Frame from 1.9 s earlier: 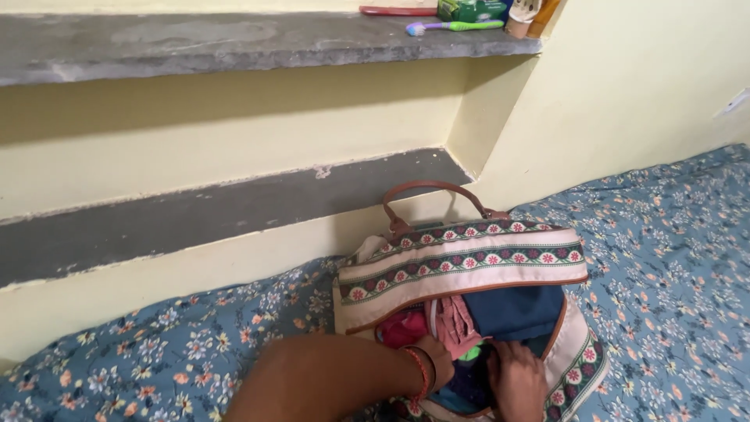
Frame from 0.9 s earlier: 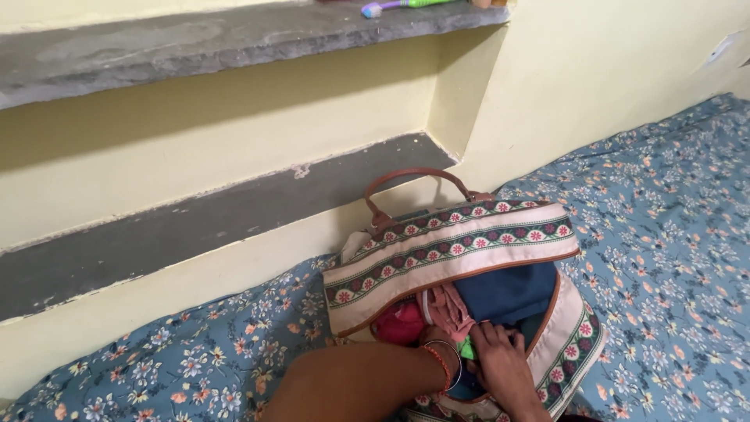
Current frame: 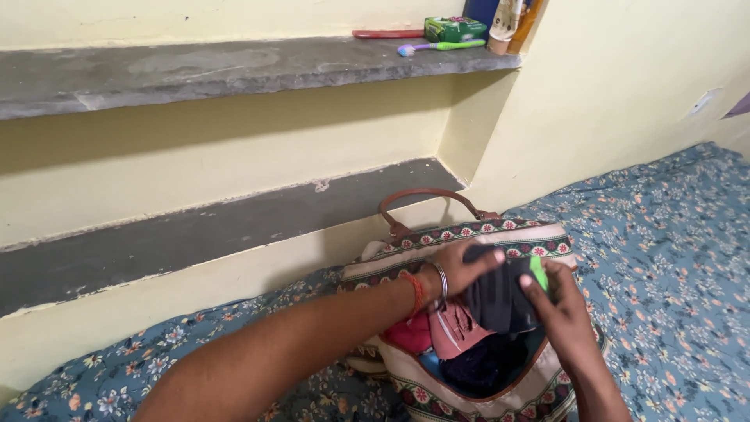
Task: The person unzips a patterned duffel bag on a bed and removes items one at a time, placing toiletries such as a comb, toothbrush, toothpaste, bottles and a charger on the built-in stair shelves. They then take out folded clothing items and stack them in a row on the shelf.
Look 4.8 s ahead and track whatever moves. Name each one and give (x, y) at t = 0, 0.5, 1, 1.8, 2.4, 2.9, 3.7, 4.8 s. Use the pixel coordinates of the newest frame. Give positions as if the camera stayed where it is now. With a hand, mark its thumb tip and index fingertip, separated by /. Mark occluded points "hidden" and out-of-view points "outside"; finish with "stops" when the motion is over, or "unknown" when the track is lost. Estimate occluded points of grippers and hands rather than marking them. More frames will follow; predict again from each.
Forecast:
black and green socks: (504, 291) (484, 215) (464, 185) (441, 158) (433, 158) (445, 156) (443, 162) (443, 162)
left hand: (499, 260)/(487, 256) (467, 186)/(442, 200) (452, 157)/(446, 187) (436, 168)/(428, 170) (432, 167)/(422, 162) (441, 157)/(438, 151) (470, 338)/(477, 336) (450, 290)/(454, 288)
right hand: (526, 280)/(531, 266) (502, 202)/(525, 194) (447, 203)/(474, 160) (440, 159)/(442, 131) (434, 165)/(431, 139) (448, 148)/(454, 129) (535, 380)/(511, 359) (527, 384)/(507, 349)

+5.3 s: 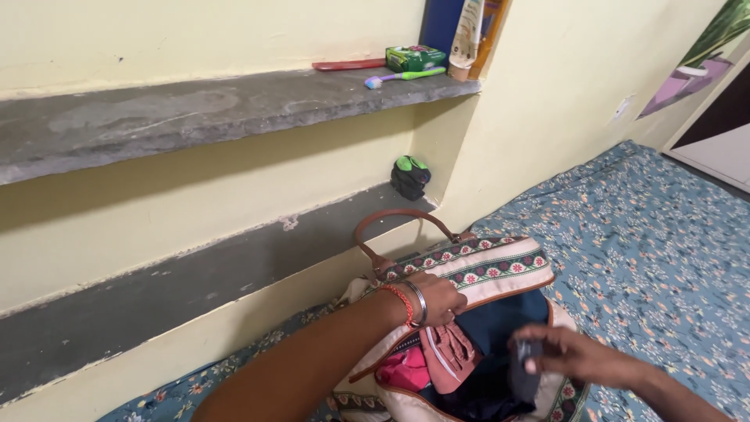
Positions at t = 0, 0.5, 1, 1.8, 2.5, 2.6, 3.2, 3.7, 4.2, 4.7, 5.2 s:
dark grey rolled sock: (525, 369) (456, 189) (409, 134) (401, 149) (415, 156) stops
navy printed garment: (480, 396) (480, 396) (480, 396) (480, 396) (480, 396) (480, 396) (469, 393) (477, 396) (531, 402) (473, 296) (318, 180)
patterned duffel bag: (463, 322) (465, 315) (445, 296) (447, 299) (451, 327) stops
left hand: (447, 317)/(454, 314) (446, 322)/(454, 322) (465, 325)/(476, 325) (463, 333)/(473, 333) (448, 373)/(459, 370) (442, 387)/(451, 384) (415, 416)/(423, 409) (436, 403)/(439, 363) (468, 416)/(453, 330) (427, 318)/(427, 284) (265, 166)/(261, 142)
right hand: (528, 367)/(512, 342) (453, 184)/(473, 168) (412, 142)/(415, 122) (411, 156)/(408, 137) (496, 335)/(499, 324) (483, 403)/(481, 373) (493, 374)/(498, 371) (496, 407)/(490, 371) (533, 389)/(516, 344) (476, 245)/(471, 232) (373, 164)/(379, 132)

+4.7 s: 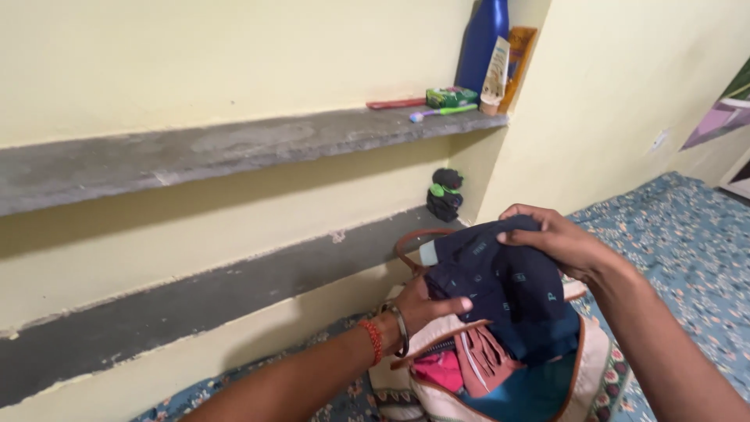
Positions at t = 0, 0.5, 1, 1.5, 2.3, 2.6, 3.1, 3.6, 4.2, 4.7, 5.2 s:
navy printed garment: (502, 281) (369, 183) (290, 215) (206, 290) (206, 290) (209, 290) (202, 286) (213, 289) stops
dark teal folded garment: (548, 338) (548, 338) (548, 338) (548, 338) (548, 338) (548, 338) (548, 338) (548, 338) (529, 336) (525, 335) (528, 326)
left hand: (463, 301)/(461, 276) (336, 172)/(331, 156) (260, 216)/(245, 200) (178, 292)/(166, 293) (204, 296)/(193, 269) (206, 300)/(194, 272) (237, 300)/(232, 263) (402, 322)/(414, 282) (477, 398)/(479, 394) (475, 417)/(482, 416) (471, 414)/(478, 412)
right hand: (503, 239)/(498, 230) (415, 173)/(419, 150) (326, 186)/(327, 159) (231, 264)/(232, 243) (208, 293)/(204, 267) (210, 295)/(209, 270) (242, 286)/(235, 259) (445, 283)/(438, 275) (543, 373)/(518, 320) (550, 366)/(526, 318) (563, 344)/(532, 307)

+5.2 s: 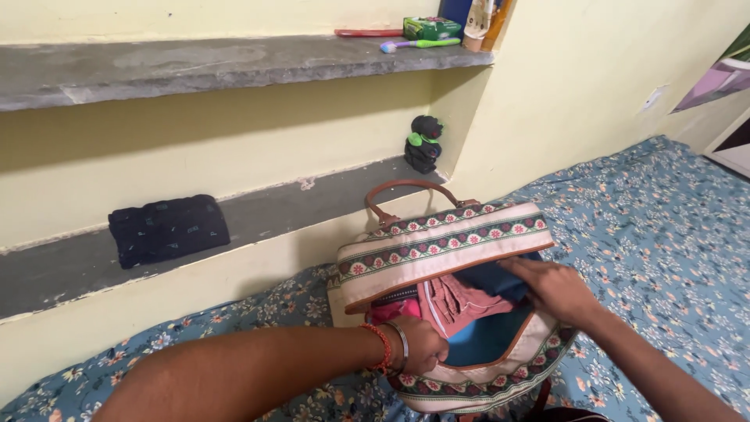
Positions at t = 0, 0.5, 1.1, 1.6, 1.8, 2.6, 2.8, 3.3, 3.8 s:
dark teal folded garment: (498, 279) (559, 281) (374, 186) (281, 198) (277, 199) (223, 207) (181, 222) (160, 228) (163, 231)
left hand: (431, 359)/(438, 358) (473, 305)/(476, 307) (357, 193)/(405, 199) (244, 195)/(295, 200) (238, 188)/(284, 196) (183, 219)/(174, 211) (136, 235)/(131, 229) (128, 235)/(91, 205) (166, 230)/(153, 199)
right hand: (530, 296)/(503, 259) (610, 269)/(592, 235) (387, 251)/(380, 204) (317, 198)/(328, 194) (308, 201)/(316, 192) (255, 203)/(269, 179) (220, 211)/(240, 188) (199, 206)/(214, 183) (165, 224)/(168, 200)

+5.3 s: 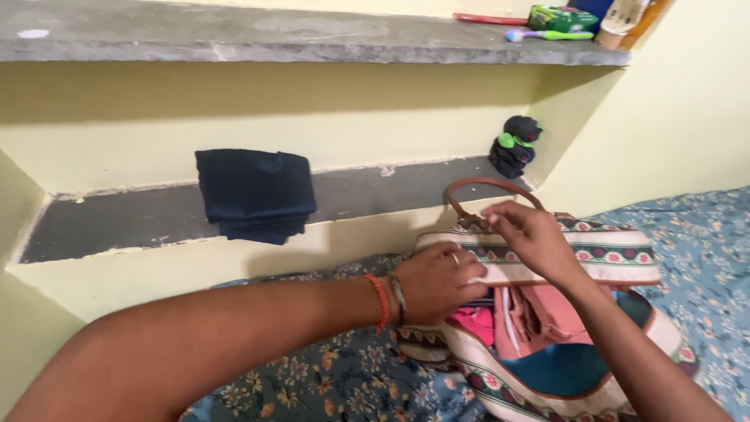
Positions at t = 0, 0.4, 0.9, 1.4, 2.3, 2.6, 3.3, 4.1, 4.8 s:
salmon pink shorts: (539, 319) (539, 319) (539, 319) (568, 312) (591, 317) (586, 325) (533, 311) (598, 312) (392, 179)
left hand: (458, 300)/(472, 289) (475, 352)/(479, 345) (465, 361)/(474, 358) (463, 363)/(473, 358) (513, 322)/(511, 300) (587, 314)/(588, 330) (552, 306)/(535, 278) (578, 311)/(613, 255) (350, 133)/(329, 111)
right hand: (492, 218)/(486, 213) (534, 299)/(544, 282) (494, 327)/(538, 289) (518, 317)/(536, 295) (638, 333)/(638, 317) (621, 358)/(636, 331) (528, 377)/(525, 342) (624, 317)/(622, 298) (429, 154)/(421, 157)

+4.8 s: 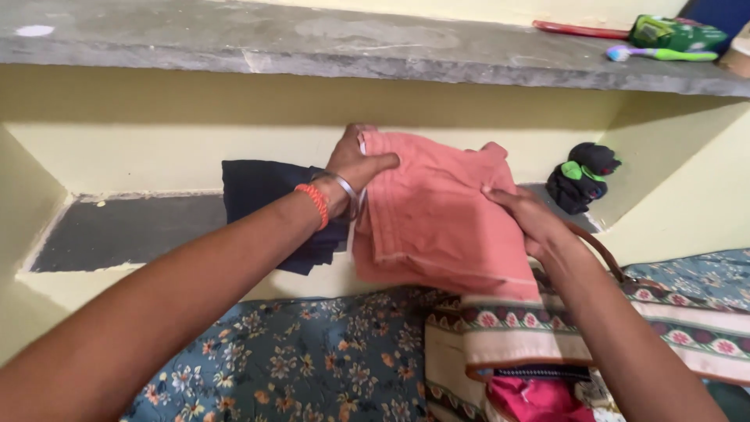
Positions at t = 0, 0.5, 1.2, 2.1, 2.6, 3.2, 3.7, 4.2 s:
salmon pink shorts: (439, 217) (413, 217) (408, 222) (415, 228) stops
black cloth with white pattern: (539, 373) (539, 373) (539, 373) (539, 373) (539, 373) (554, 383) (618, 403) outside
patterned duffel bag: (574, 352) (574, 352) (574, 352) (574, 352) (606, 376) (610, 380) (612, 393) (598, 381)
left hand: (397, 161)/(374, 132) (367, 177)/(376, 144) (412, 231)/(404, 192) (542, 307)/(543, 295) (524, 375)/(548, 346) (566, 339)/(579, 338) (601, 406)/(619, 412) (597, 365)/(578, 373)
right hand: (486, 192)/(474, 192) (447, 196)/(450, 194) (410, 214)/(412, 184) (603, 371)/(590, 365) (540, 399)/(543, 365) (579, 397)/(562, 343) (552, 386)/(555, 372) outside

